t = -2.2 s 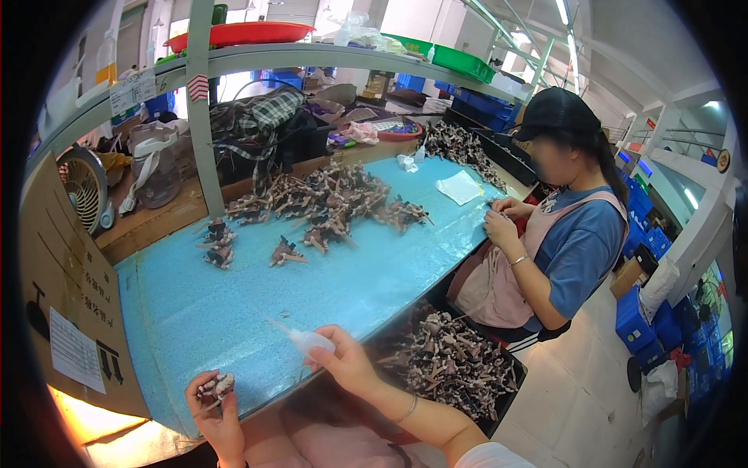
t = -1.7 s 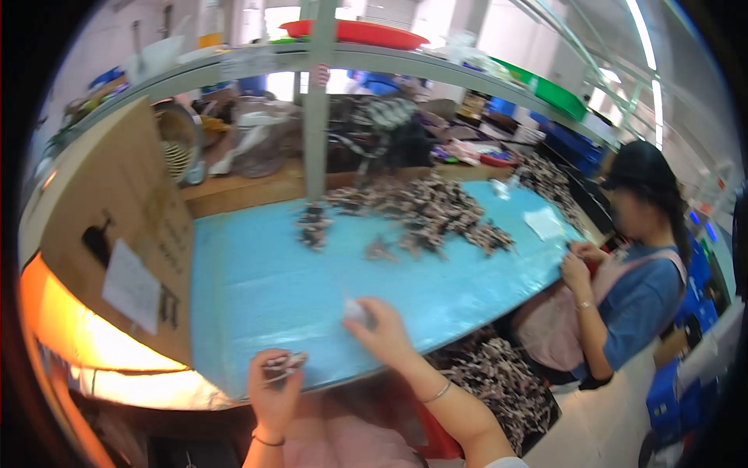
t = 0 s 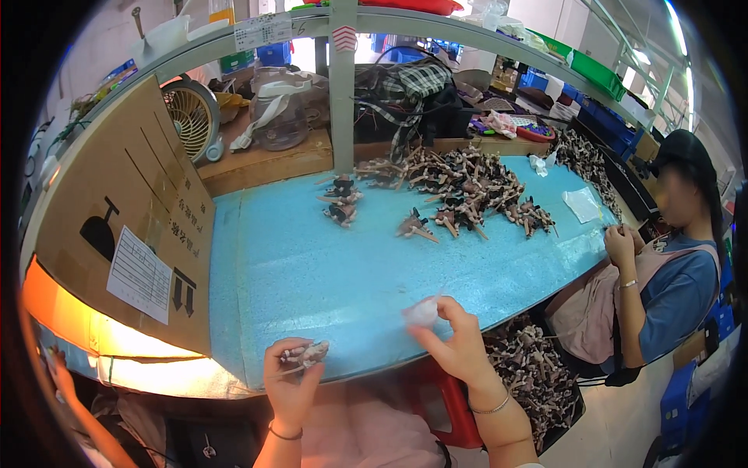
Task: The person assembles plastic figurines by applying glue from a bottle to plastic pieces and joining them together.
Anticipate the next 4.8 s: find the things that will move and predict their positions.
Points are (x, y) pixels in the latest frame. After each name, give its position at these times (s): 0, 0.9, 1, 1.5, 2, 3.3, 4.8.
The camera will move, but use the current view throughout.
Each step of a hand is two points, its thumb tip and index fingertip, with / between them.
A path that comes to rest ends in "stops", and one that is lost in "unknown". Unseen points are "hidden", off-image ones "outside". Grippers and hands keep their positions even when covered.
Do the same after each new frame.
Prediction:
translucent glue bottle with long nozzle: (423, 312) (400, 257) (396, 288) (401, 352) (401, 358) (478, 329) (458, 410)
brown and beige plastic figurine: (303, 356) (287, 351) (287, 352) (287, 353) (289, 355) (332, 361) (345, 365)
left hand: (320, 367)/(296, 346) (299, 358)/(286, 341) (298, 357)/(285, 341) (299, 358)/(288, 343) (302, 359)/(288, 341) (342, 369)/(325, 355) (338, 371)/(331, 366)
right hand: (413, 335)/(421, 316) (373, 282)/(382, 254) (368, 306)/(377, 277) (377, 367)/(382, 343) (380, 371)/(383, 345) (466, 335)/(470, 317) (436, 443)/(457, 399)

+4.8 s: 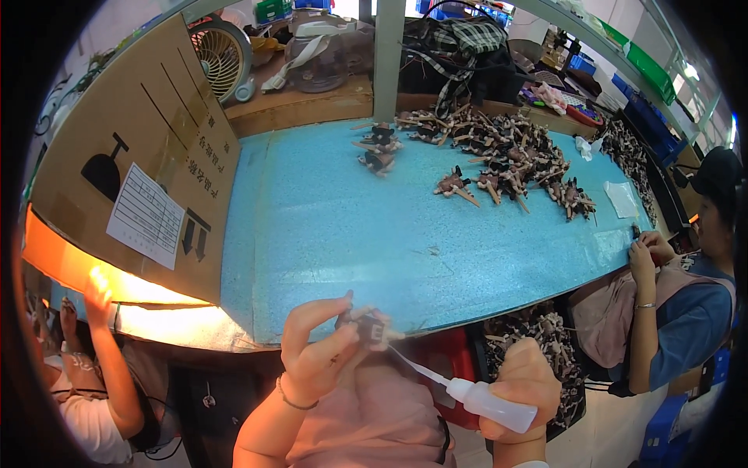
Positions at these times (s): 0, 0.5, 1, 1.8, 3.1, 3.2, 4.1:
translucent glue bottle with long nozzle: (496, 406) (495, 400) (505, 388) (502, 387) (393, 207) stops
brown and beige plastic figurine: (366, 329) (361, 326) (358, 330) (359, 333) (190, 396) (184, 397) (207, 376)
left hand: (357, 334)/(352, 330) (358, 334)/(343, 323) (364, 342)/(342, 321) (364, 344)/(347, 324) (196, 403)/(187, 386) (187, 407)/(181, 387) (202, 384)/(198, 365)
right hand: (452, 432)/(489, 388) (455, 435)/(487, 384) (477, 417)/(501, 370) (469, 412)/(488, 365) (267, 332)/(258, 318) (244, 340)/(236, 329) (246, 359)/(233, 342)

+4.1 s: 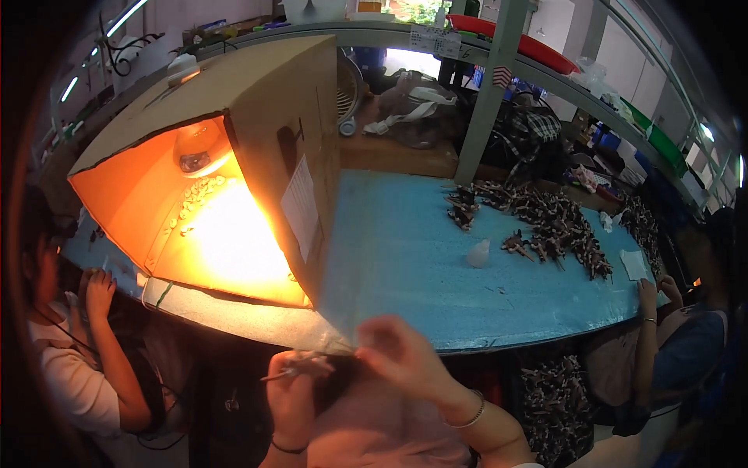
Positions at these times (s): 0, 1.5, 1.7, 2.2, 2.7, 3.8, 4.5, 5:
brown and beige plastic figurine: (306, 366) (421, 356) (427, 356) (433, 349) (484, 361) (479, 369) (472, 374) (477, 385)
small beige plastic piece: hidden (460, 341) (455, 345) (445, 334) (481, 340) hidden hidden hidden
left hand: (301, 373)/(295, 355) (436, 369)/(421, 346) (437, 365)/(422, 345) (440, 356)/(427, 342) (473, 355)/(468, 340) (465, 394)/(453, 340) (466, 398)/(456, 364) (472, 414)/(463, 370)
right hand: (362, 352)/(355, 334) (461, 354)/(468, 336) (460, 353)/(465, 344) (453, 368)/(465, 336) (475, 390)/(491, 337) (478, 390)/(477, 344) (472, 395)/(473, 346) (487, 406)/(485, 355)

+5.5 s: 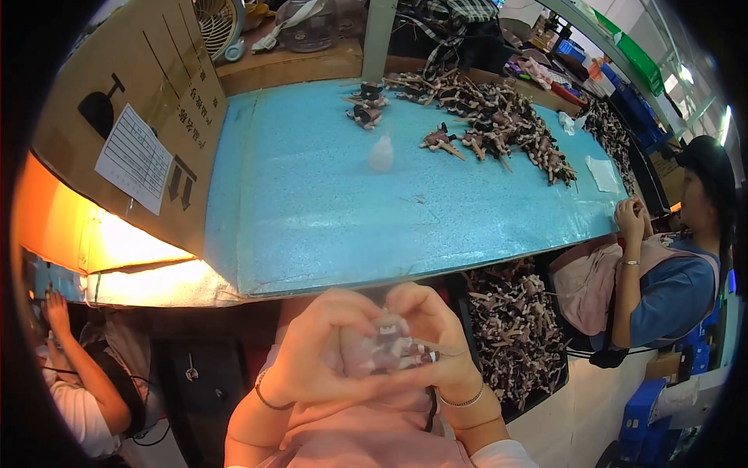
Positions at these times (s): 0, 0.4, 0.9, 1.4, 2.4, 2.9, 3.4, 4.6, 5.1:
translucent glue bottle with long nozzle: (381, 154) (381, 154) (381, 154) (381, 154) (392, 158) (436, 222) (477, 337) (484, 346) (483, 341)
brown and beige plastic figurine: (392, 347) (387, 340) (565, 321) hidden hidden hidden hidden hidden hidden
brown and beige plastic figurine: hidden hidden hidden (506, 168) (321, 259) (342, 278) (349, 289) (347, 287) (340, 285)
left hand: (385, 381)/(370, 328) (382, 364)/(377, 320) (374, 323)/(378, 286) (351, 269)/(352, 248) (334, 261)/(325, 236) (320, 276)/(292, 254) (341, 286)/(313, 273) (325, 280)/(311, 266) (327, 282)/(305, 258)
right hand: (396, 382)/(399, 306) (390, 364)/(395, 310) (557, 309)/(569, 311) (550, 263)/(554, 260) (389, 186)/(402, 153) (424, 238)/(437, 221) (435, 376)/(474, 320) (454, 398)/(480, 326) (451, 386)/(482, 323)

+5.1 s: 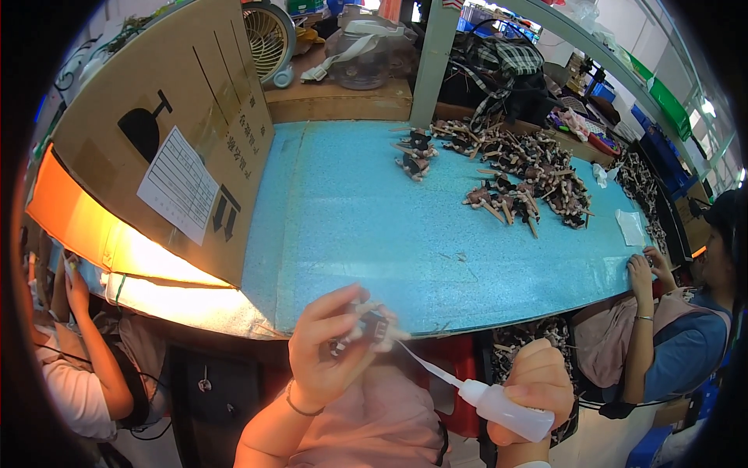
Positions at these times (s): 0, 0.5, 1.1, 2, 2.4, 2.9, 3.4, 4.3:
translucent glue bottle with long nozzle: (511, 411) (520, 399) (526, 404) (524, 360) (426, 235) (411, 205) stops
brown and beige plastic figurine: (368, 328) (367, 330) (370, 334) (330, 319) (286, 312) (265, 353) (239, 390) (331, 356)
left hand: (365, 336)/(351, 317) (376, 349)/(352, 319) (373, 351)/(354, 323) (356, 340)/(335, 311) (303, 336)/(299, 313) (248, 360)/(240, 344) (188, 405)/(188, 390) (268, 387)/(271, 353)
right hand: (478, 444)/(510, 392) (486, 441)/(517, 382) (501, 446)/(526, 385) (489, 367)/(499, 340) (416, 242)/(425, 231) (418, 248)/(428, 230) (217, 265)/(224, 257) (291, 349)/(270, 341)

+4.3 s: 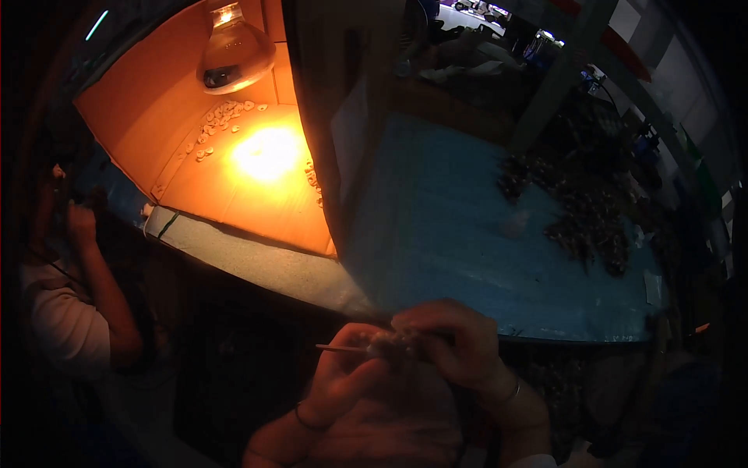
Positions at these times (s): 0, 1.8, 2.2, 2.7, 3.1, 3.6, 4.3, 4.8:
brown and beige plastic figurine: (388, 345) (490, 335) (510, 357) (516, 352) (509, 358) (504, 354) (505, 376) (504, 394)
small beige plastic piece: (407, 335) (501, 312) (519, 337) hidden hidden hidden hidden hidden
left hand: (378, 366)/(381, 332) (495, 361)/(477, 319) (519, 390)/(516, 330) (504, 382)/(508, 320) (493, 384)/(496, 334) (492, 384)/(477, 332) (492, 384)/(507, 349) (500, 411)/(514, 376)
right hand: (419, 330)/(413, 318) (480, 347)/(511, 311) (499, 385)/(518, 322) (514, 379)/(512, 320) (517, 384)/(510, 330) (511, 381)/(505, 329) (500, 395)/(541, 352) (495, 411)/(532, 375)

